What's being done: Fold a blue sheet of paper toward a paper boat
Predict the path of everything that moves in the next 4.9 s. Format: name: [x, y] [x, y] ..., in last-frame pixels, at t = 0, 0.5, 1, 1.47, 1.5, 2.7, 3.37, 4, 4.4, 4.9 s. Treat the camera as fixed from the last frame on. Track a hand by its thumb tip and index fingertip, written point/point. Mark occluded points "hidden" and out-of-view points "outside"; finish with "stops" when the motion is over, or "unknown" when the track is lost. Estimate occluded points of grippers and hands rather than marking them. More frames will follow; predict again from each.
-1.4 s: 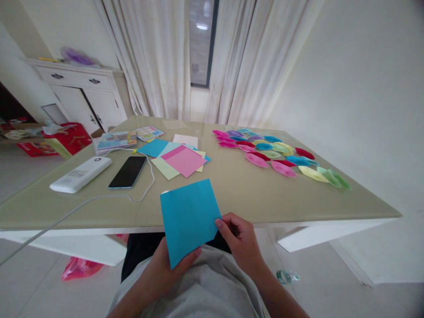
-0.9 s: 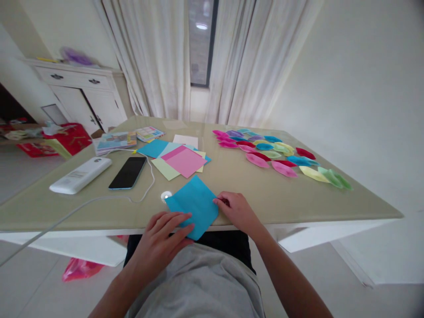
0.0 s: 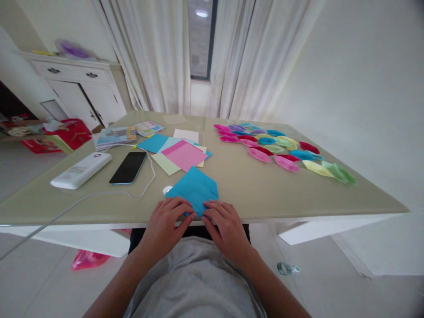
blue sheet of paper: [193, 193] [194, 193] [194, 194] [196, 201] [197, 202] [207, 208] [206, 206] [206, 206] [206, 206] [200, 206]
left hand: [193, 214]/[192, 215] [195, 211]/[192, 214] [197, 214]/[197, 210] [187, 231]/[199, 224] [187, 233]/[199, 226] [196, 229]/[194, 247] [199, 231]/[199, 243] [199, 231]/[198, 249] [192, 230]/[193, 248] [198, 231]/[198, 243]
right hand: [205, 218]/[201, 216] [205, 213]/[203, 215] [204, 213]/[203, 214] [207, 232]/[206, 246] [206, 231]/[204, 248] [201, 236]/[200, 260] [198, 235]/[203, 261] [199, 235]/[203, 263] [199, 235]/[203, 263] [204, 232]/[202, 262]

